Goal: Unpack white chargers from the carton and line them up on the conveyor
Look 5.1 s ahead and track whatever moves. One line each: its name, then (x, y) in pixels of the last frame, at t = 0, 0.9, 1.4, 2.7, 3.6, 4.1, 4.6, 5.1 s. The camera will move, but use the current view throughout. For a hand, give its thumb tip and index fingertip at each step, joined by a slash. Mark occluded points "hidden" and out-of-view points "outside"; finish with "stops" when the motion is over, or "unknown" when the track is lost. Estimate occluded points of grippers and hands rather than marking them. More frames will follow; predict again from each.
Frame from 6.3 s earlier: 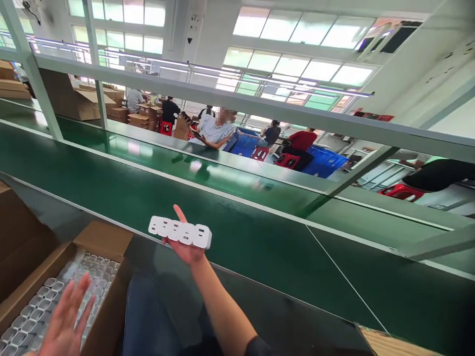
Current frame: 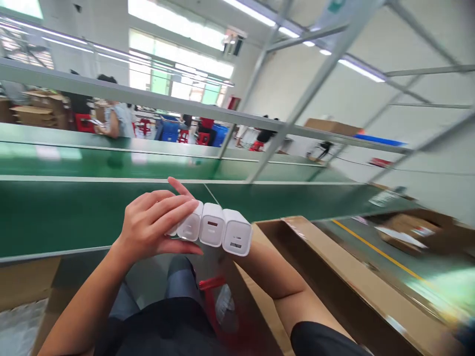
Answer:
row of five white chargers: (202, 223) outside (62, 336) (70, 308) (53, 314) (36, 334) outside outside
left hand: (265, 239)/(261, 201) (138, 294)/(90, 250) (148, 294)/(125, 248) (155, 269)/(160, 258) (161, 266)/(172, 257) (193, 279)/(184, 245) outside outside
right hand: (237, 200)/(226, 186) (163, 236)/(116, 236) (180, 236)/(142, 229) (186, 230)/(146, 228) (180, 228)/(142, 236) (152, 252)/(137, 244) (99, 345)/(101, 311) outside

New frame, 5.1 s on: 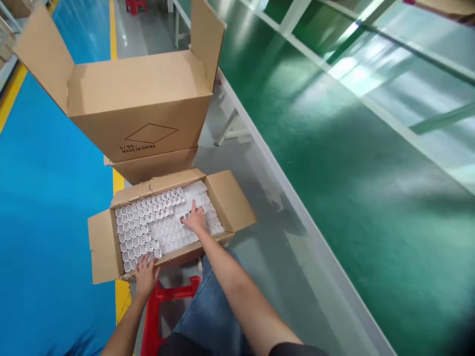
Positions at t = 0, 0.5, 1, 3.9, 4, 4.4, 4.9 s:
row of five white chargers: (193, 215) (193, 198) (200, 191) hidden hidden hidden hidden
right hand: (249, 218)/(261, 199) (243, 206)/(257, 193) (260, 193)/(261, 187) unknown

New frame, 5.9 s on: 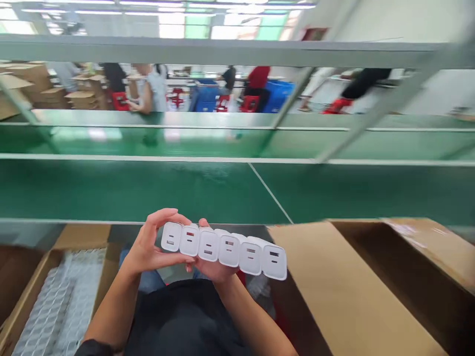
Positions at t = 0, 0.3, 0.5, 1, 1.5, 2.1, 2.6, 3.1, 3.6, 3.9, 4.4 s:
row of six white chargers: (223, 249) (177, 280) (169, 280) (181, 256) (169, 248) (166, 252) (152, 269) outside outside outside outside
left hand: (259, 259)/(244, 211) (216, 266)/(187, 225) (209, 261)/(181, 224) (223, 242)/(219, 225) (232, 239)/(230, 222) (233, 240)/(229, 220) (229, 246)/(222, 224) (181, 313)/(182, 306) (209, 319)/(196, 311) (213, 325)/(198, 319) (205, 327)/(194, 317)
right hand: (298, 230)/(272, 222) (253, 220)/(224, 223) (246, 217)/(216, 222) (250, 214)/(224, 215) (245, 219)/(231, 220) (245, 221)/(231, 225) (237, 226)/(224, 229) unknown

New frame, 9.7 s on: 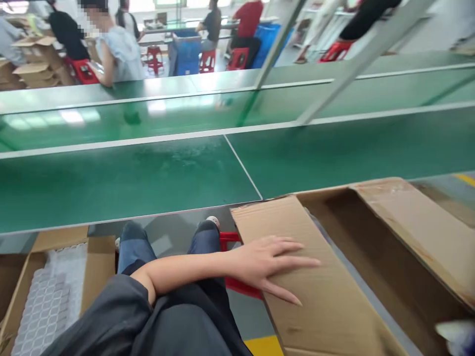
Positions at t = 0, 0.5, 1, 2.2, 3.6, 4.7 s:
row of six white chargers: hidden (98, 284) outside outside outside outside
left hand: (363, 297)/(380, 256) (157, 274)/(130, 237) (108, 319)/(70, 298) (93, 323)/(89, 320) (108, 309)/(100, 299) (116, 337)/(117, 334)

